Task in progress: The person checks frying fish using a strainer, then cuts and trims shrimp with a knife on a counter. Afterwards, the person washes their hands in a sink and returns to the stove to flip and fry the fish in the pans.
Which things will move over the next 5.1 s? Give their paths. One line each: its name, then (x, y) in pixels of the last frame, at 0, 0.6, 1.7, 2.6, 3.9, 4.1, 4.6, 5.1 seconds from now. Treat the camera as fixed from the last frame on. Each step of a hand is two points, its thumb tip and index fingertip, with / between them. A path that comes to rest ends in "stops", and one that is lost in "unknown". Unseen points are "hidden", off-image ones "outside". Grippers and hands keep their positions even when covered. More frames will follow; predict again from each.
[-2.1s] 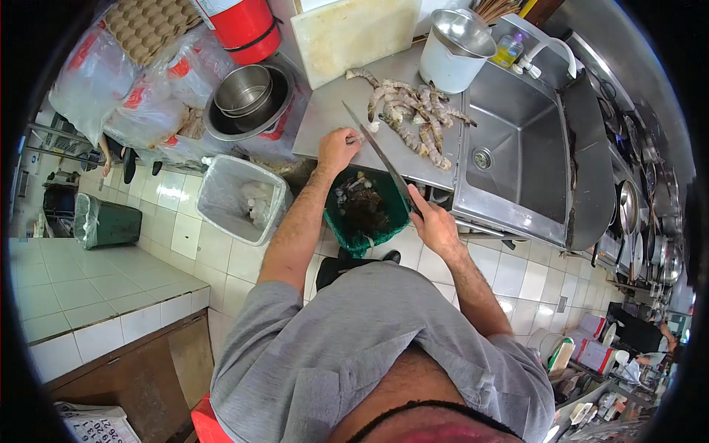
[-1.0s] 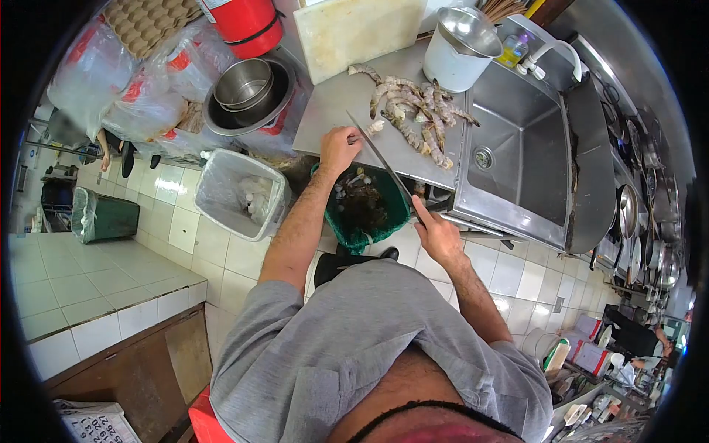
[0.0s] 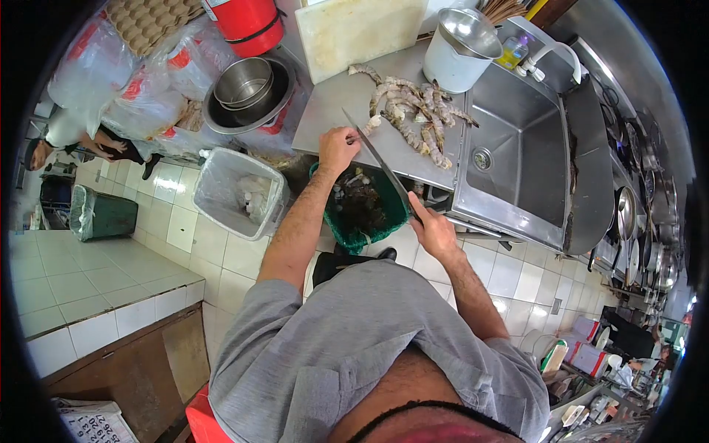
large black-handled knife: (390, 173) (403, 180) (412, 171) (398, 162) (406, 181) (402, 177) (424, 170) (407, 171)
raw shrimp: (363, 130) (368, 139) (375, 140) (365, 126) (372, 121) (374, 121) (386, 125) (386, 125)
raw shrimp: (366, 71) (366, 71) (366, 71) (366, 71) (366, 71) (366, 71) (370, 70) (348, 85)
left hand: (358, 142)/(354, 135) (356, 144)/(354, 135) (375, 146)/(373, 134) (368, 137)/(360, 122) (372, 141)/(368, 136) (373, 141)/(369, 137) (371, 79)/(369, 72) (357, 97)/(358, 94)
right hand: (414, 223)/(412, 193) (437, 229)/(430, 198) (433, 228)/(435, 195) (416, 212)/(421, 181) (433, 239)/(433, 207) (427, 232)/(427, 200) (441, 236)/(450, 205) (426, 226)/(432, 198)

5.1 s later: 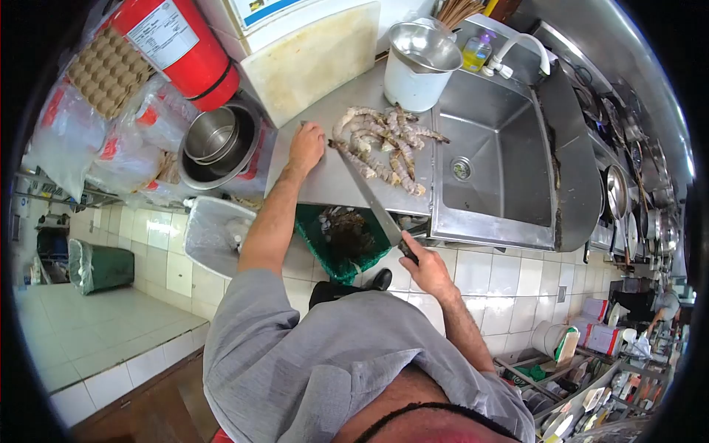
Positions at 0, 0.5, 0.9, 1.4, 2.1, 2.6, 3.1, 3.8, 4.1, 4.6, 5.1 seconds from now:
large black-handled knife: (378, 208) (365, 211) (356, 205) (346, 196) (349, 226) (357, 234) (368, 241) (379, 240) (380, 239) (390, 219) (370, 207)
raw shrimp: (309, 126) (306, 161) (308, 162) (308, 163) (311, 167) (312, 173) (313, 175) (314, 174) (314, 173) (312, 161) (322, 168)
left hand: (320, 136)/(321, 132) (311, 163)/(303, 154) (305, 167)/(304, 156) (304, 166)/(305, 156) (312, 166)/(309, 161) (311, 173)/(302, 159) (312, 175)/(302, 158) (312, 177)/(303, 159) (314, 177)/(305, 159) (316, 169)/(307, 163) (321, 175)/(319, 165)
right hand: (404, 261)/(406, 232) (383, 252)/(386, 223) (370, 238)/(372, 210) (358, 224)/(359, 199) (360, 260)/(362, 231) (372, 269)/(372, 241) (388, 274)/(385, 246) (406, 273)/(398, 245) (409, 272)/(401, 244) (413, 262)/(411, 229) (400, 250)/(392, 221)

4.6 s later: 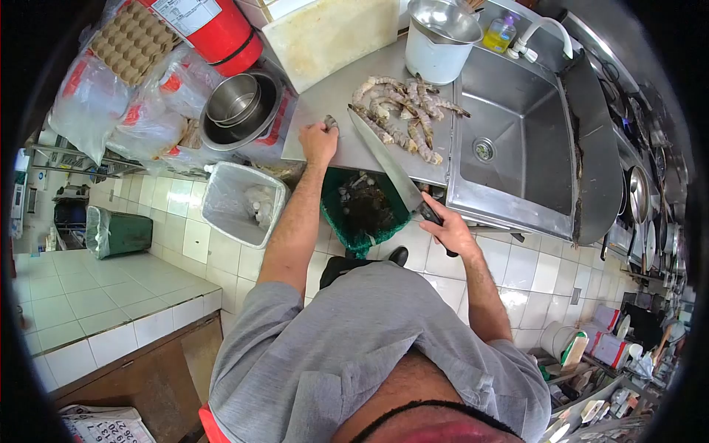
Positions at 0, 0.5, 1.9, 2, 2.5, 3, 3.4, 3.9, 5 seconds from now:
large black-handled knife: (403, 183) (383, 168) (378, 160) (380, 159) (376, 165) (375, 161) (377, 166) (374, 162) (371, 157)
raw shrimp: (330, 123) (339, 129) (343, 130) (344, 129) (344, 130) stops
left hand: (334, 132)/(325, 126) (338, 137)/(337, 128) (344, 138)/(344, 130) (344, 137)/(341, 131) (346, 140)/(345, 133) (345, 139)/(340, 132) (346, 140)/(344, 133) (345, 139)/(338, 131) (342, 141)/(338, 133)
right hand: (425, 229)/(424, 195) (412, 215)/(405, 184) (402, 202)/(398, 171) (405, 205)/(402, 172) (404, 210)/(397, 180) (402, 207)/(398, 176) (404, 214)/(398, 183) (400, 208)/(396, 176) (397, 204)/(394, 173)

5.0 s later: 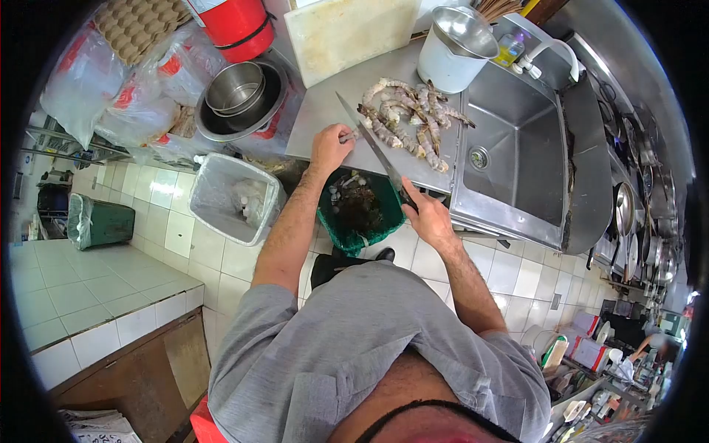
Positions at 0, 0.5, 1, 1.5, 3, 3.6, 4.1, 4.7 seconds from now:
large black-handled knife: (384, 161) (384, 171) (384, 167) (380, 166) (386, 177) (397, 181) (391, 171) (397, 172)
right hand: (407, 210)/(406, 179) (412, 221)/(408, 189) (409, 215)/(406, 185) (406, 213)/(402, 182) (413, 227)/(411, 197) (433, 230)/(425, 199) (421, 220)/(418, 188) (428, 225)/(424, 193)

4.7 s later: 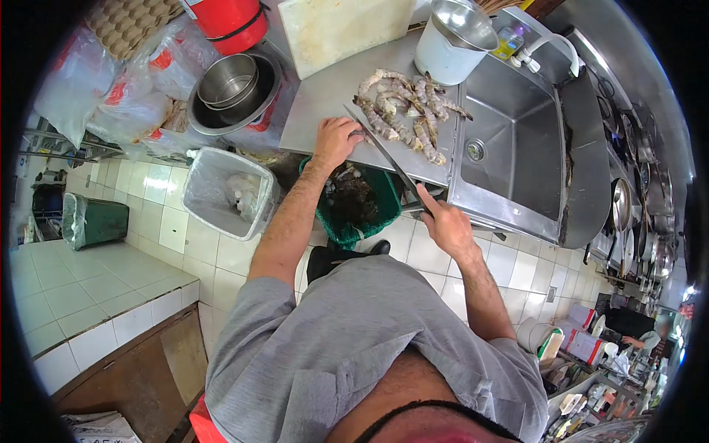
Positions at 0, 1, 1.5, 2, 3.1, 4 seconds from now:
large black-handled knife: (394, 165) (402, 155) (383, 161) (394, 161) (398, 173) (462, 159)
raw shrimp: (359, 133) (348, 118) (329, 111) (353, 118) (358, 113) (359, 105)
left hand: (361, 138)/(358, 130) (354, 121)/(348, 106) (335, 124)/(319, 115) (359, 133)/(350, 120) (360, 136)/(353, 129) (404, 186)/(405, 160)
right hand: (426, 219)/(422, 187) (421, 215)/(429, 181) (405, 211)/(409, 178) (417, 213)/(419, 180) (428, 229)/(425, 197) (455, 216)/(473, 193)

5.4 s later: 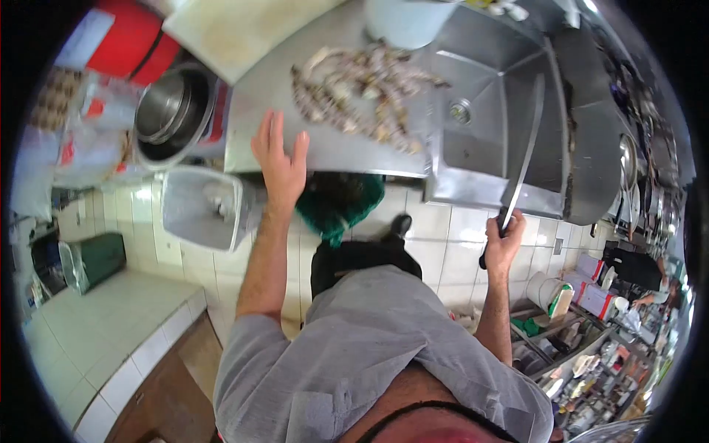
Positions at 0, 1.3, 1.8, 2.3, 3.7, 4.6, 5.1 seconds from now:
large black-handled knife: (521, 172) (548, 107) (531, 66) (542, 90) (613, 175) (598, 291) (586, 326)
white faucet handle: (516, 11) (513, 9) (513, 12) (513, 12) (514, 8) (622, 125) (662, 243)
left hand: (305, 136)/(282, 114) (521, 19)/(518, 11) (515, 56)/(507, 63) (508, 64)/(509, 66) (516, 13)/(516, 12) unknown
right hand: (491, 221)/(507, 211) (554, 136)/(550, 121) (545, 86)/(539, 77) (547, 111)/(548, 108) (604, 207)/(607, 193) unknown

